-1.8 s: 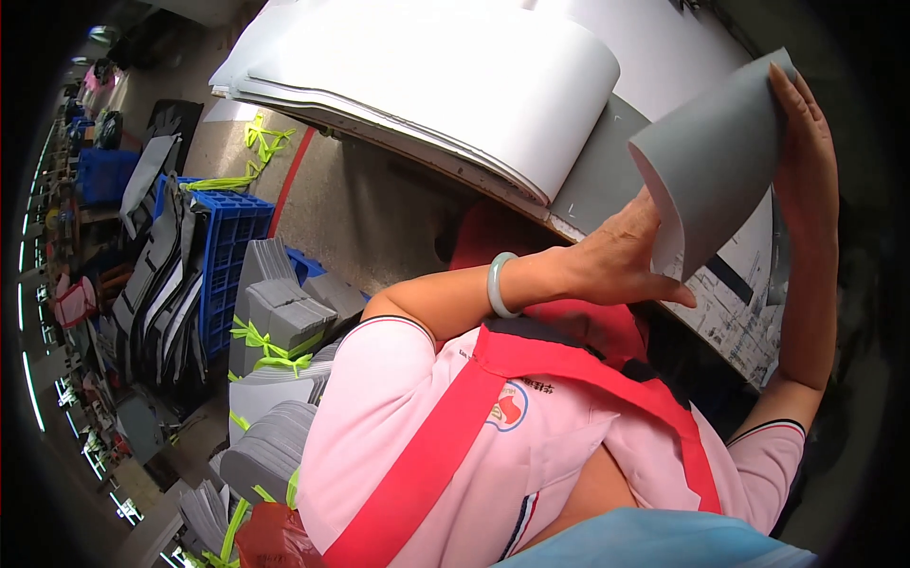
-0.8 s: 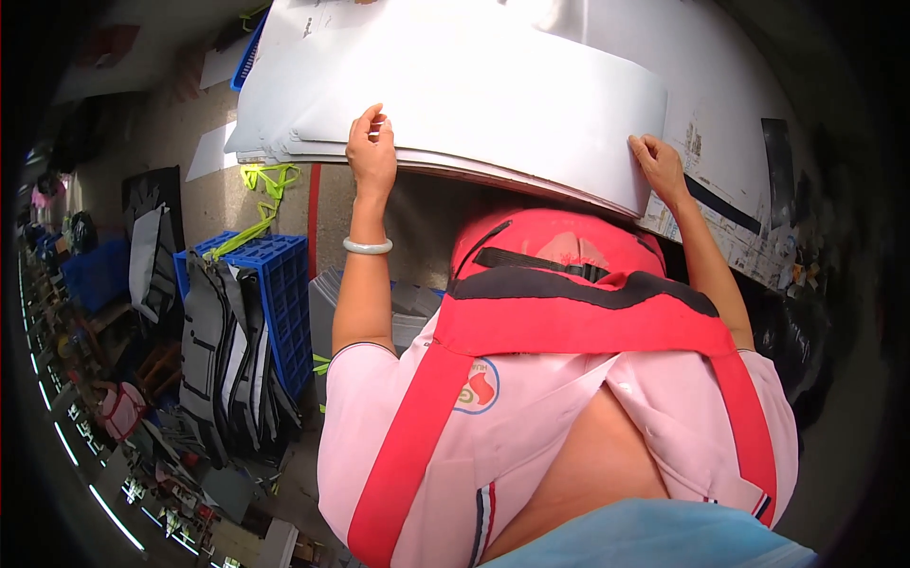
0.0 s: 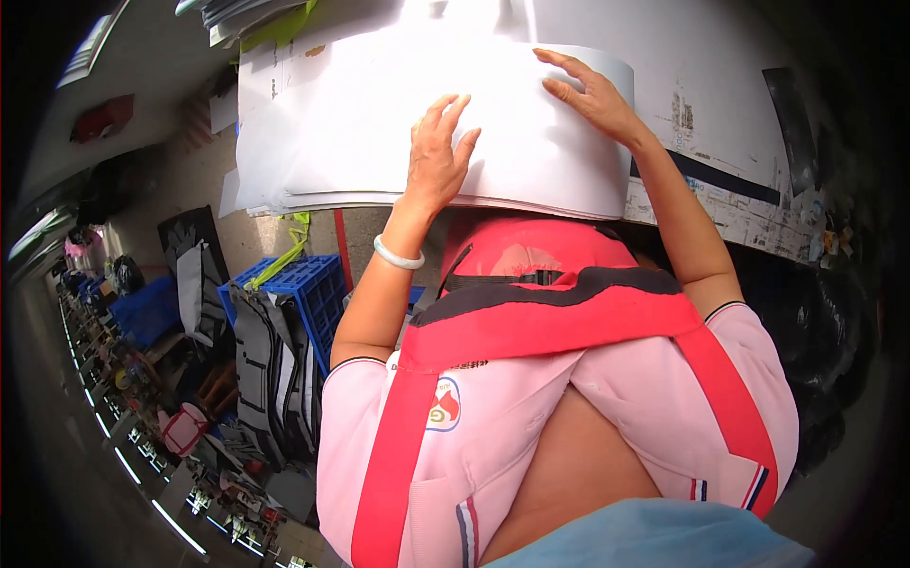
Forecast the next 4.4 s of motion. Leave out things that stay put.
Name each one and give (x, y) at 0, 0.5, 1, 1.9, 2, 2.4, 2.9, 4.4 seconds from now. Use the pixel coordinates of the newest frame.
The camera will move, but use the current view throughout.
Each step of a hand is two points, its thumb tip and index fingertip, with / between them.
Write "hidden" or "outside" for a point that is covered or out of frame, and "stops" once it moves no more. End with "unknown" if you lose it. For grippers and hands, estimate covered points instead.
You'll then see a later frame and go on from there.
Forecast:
stack of long grey sheets: (462, 135) (444, 126) (443, 108) (401, 126) (391, 128) (279, 107) (374, 159) (412, 160)
long white paper pattern sheets: hidden hidden hidden hidden hidden hidden (341, 122) (396, 99)
left hand: (474, 130)/(463, 96) (449, 57)/(444, 37) (408, 142)/(412, 110) (355, 143)/(366, 108) (342, 157)/(356, 126) (285, 101)/(286, 63) (352, 192)/(354, 166) (578, 219)/(579, 172)
right hand: (546, 85)/(539, 51) (558, 74)/(571, 57) (570, 130)/(562, 73) (540, 139)/(523, 103) (549, 142)/(528, 106) (588, 72)/(515, 19) (485, 162)/(479, 156) (570, 238)/(572, 220)

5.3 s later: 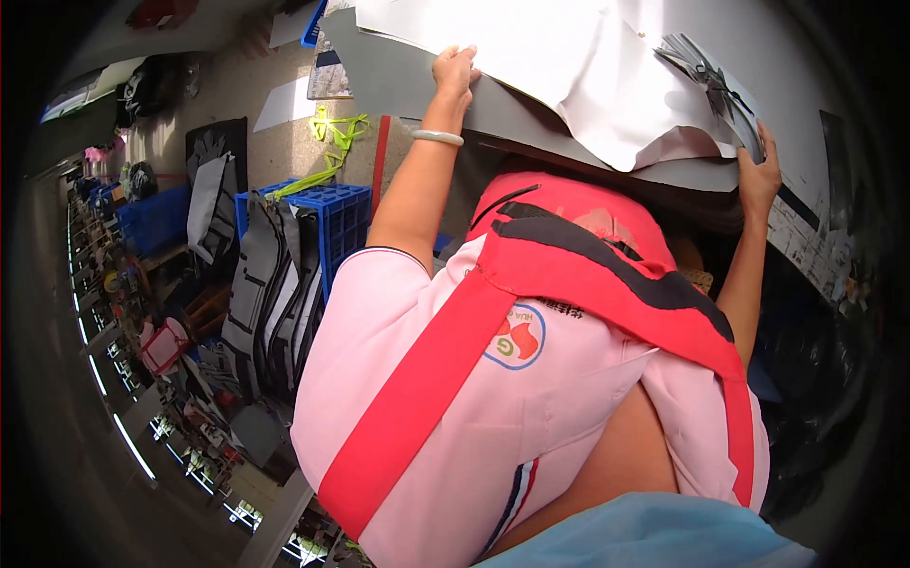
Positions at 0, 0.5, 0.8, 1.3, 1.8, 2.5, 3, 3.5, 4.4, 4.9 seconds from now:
stack of long grey sheets: (533, 125) (584, 143) (573, 152) (605, 139) stops
long white paper pattern sheets: (576, 64) (620, 80) (624, 88) (629, 91) (531, 34) (602, 98) (709, 74) (703, 73) (618, 110) (615, 104)
metal spring clip: (718, 85) (801, 208) (795, 190) (802, 207) (802, 207) (802, 207) hidden hidden (803, 213) (794, 250)
left hand: (474, 46)/(459, 47) (579, 82)/(575, 85) (557, 99)/(554, 95) (572, 95)/(573, 109) (549, 31)/(553, 49) (472, 114)/(469, 113) outside outside (478, 122)/(477, 129) (479, 119)/(476, 128)
right hand: (746, 145)/(759, 119) (776, 217)/(781, 218) (772, 182)/(796, 174) (661, 150)/(662, 118) (742, 111)/(740, 96) (703, 182)/(701, 173) (810, 138)/(812, 131) (787, 177)/(789, 171) (794, 199)/(805, 207) (802, 249)/(798, 250)

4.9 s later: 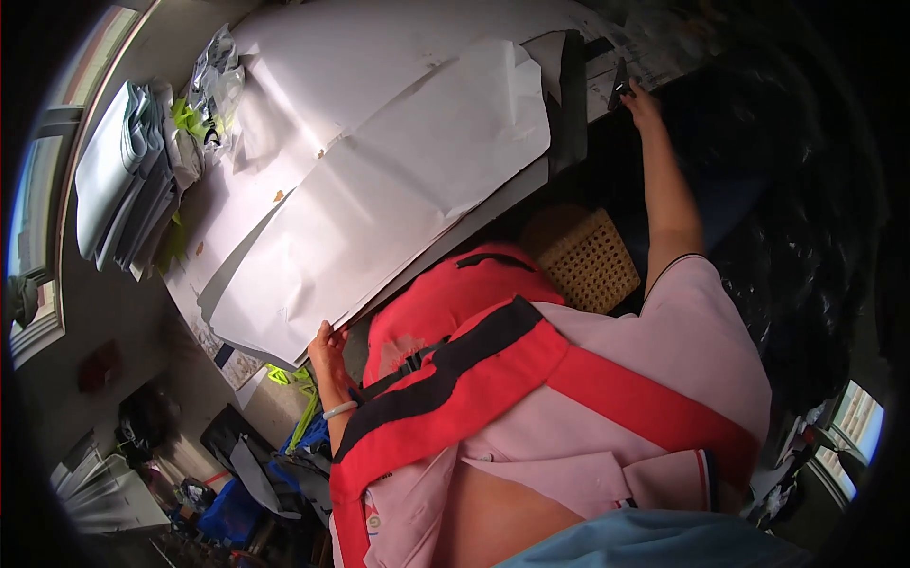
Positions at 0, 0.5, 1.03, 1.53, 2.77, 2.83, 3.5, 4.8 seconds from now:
long white paper pattern sheets: (384, 199) (372, 205) (344, 229) (365, 124) (326, 165) (338, 154) (319, 178) (281, 199)
metal spring clip: (621, 85) (606, 66) stops
small white wiping cloth: hidden hidden hidden hidden (685, 11) (685, 11) (638, 27) (408, 163)
left hand: (322, 320)/(330, 322) (322, 321)/(328, 321) (287, 315)/(291, 309) (192, 233)/(197, 225) (236, 271)/(239, 277) (236, 269)/(239, 276) (240, 264)/(234, 271) (267, 246)/(262, 252)
right hand: (626, 74)/(628, 77) (518, 98)/(535, 76) (533, 86)/(535, 78) outside (679, 67)/(692, 60) (687, 71)/(694, 59) (669, 45)/(671, 42) (493, 153)/(485, 144)

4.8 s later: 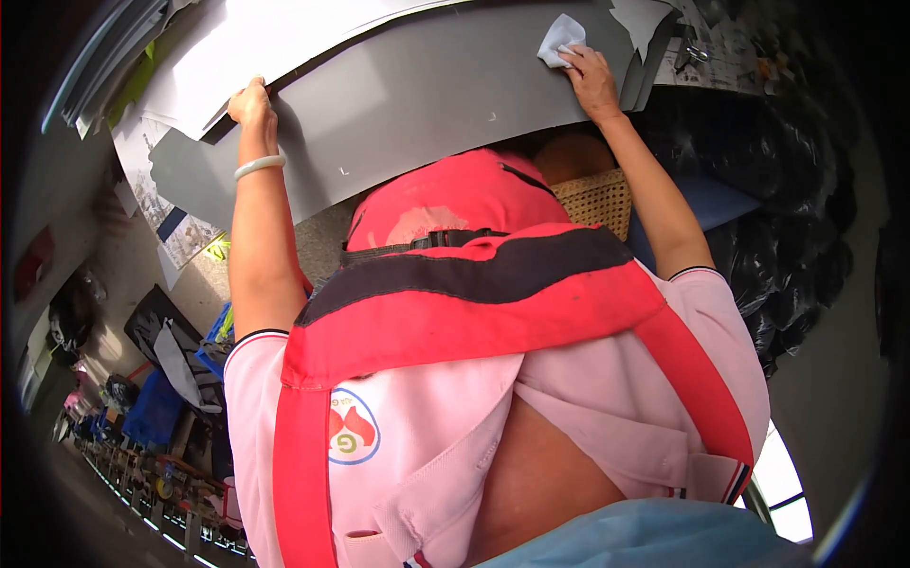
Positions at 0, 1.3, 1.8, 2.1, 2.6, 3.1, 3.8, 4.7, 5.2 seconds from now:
long white paper pattern sheets: (299, 28) outside outside outside outside outside outside outside outside
small white wiping cloth: (562, 40) (340, 36) (289, 97) (300, 94) (267, 154) (282, 136) (328, 204) (258, 272) (216, 230)
left hand: (262, 78)/(252, 85) (242, 64)/(251, 63) (255, 50)/(264, 48) (263, 43)/(273, 41) (272, 41)/(282, 39) (268, 65)/(279, 58) (284, 68)/(287, 66) (252, 133)/(255, 121) (256, 198)/(257, 190)
right hand: (564, 67)/(560, 55) (396, 26)/(391, 13) (332, 96)/(327, 85) (370, 68)/(368, 55) (332, 130)/(322, 124) (357, 88)/(349, 78) (444, 145)/(437, 136) (370, 138)/(368, 122) (274, 177)/(262, 177)

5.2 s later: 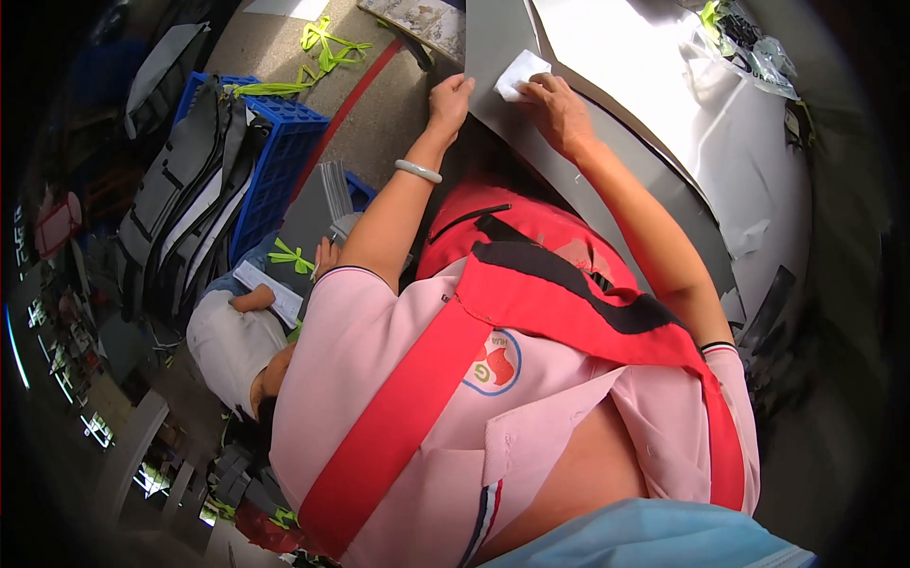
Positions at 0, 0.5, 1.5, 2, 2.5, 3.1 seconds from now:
long white paper pattern sheets: (668, 99) (668, 99) (668, 99) (655, 99) (626, 79) (644, 85)
small white wiping cloth: (522, 75) (665, 187) (741, 336) hidden hidden hidden
left hand: (472, 80)/(473, 76) (447, 65)/(440, 40) (497, 86)/(486, 59) (499, 13)/(438, 8) (224, 15)/(231, 5) (532, 66)/(499, 67)
right hand: (527, 104)/(522, 90) (658, 190)/(672, 170) (729, 326)/(731, 322) (745, 245)/(756, 247) (735, 234)/(731, 233) (764, 226)/(758, 227)

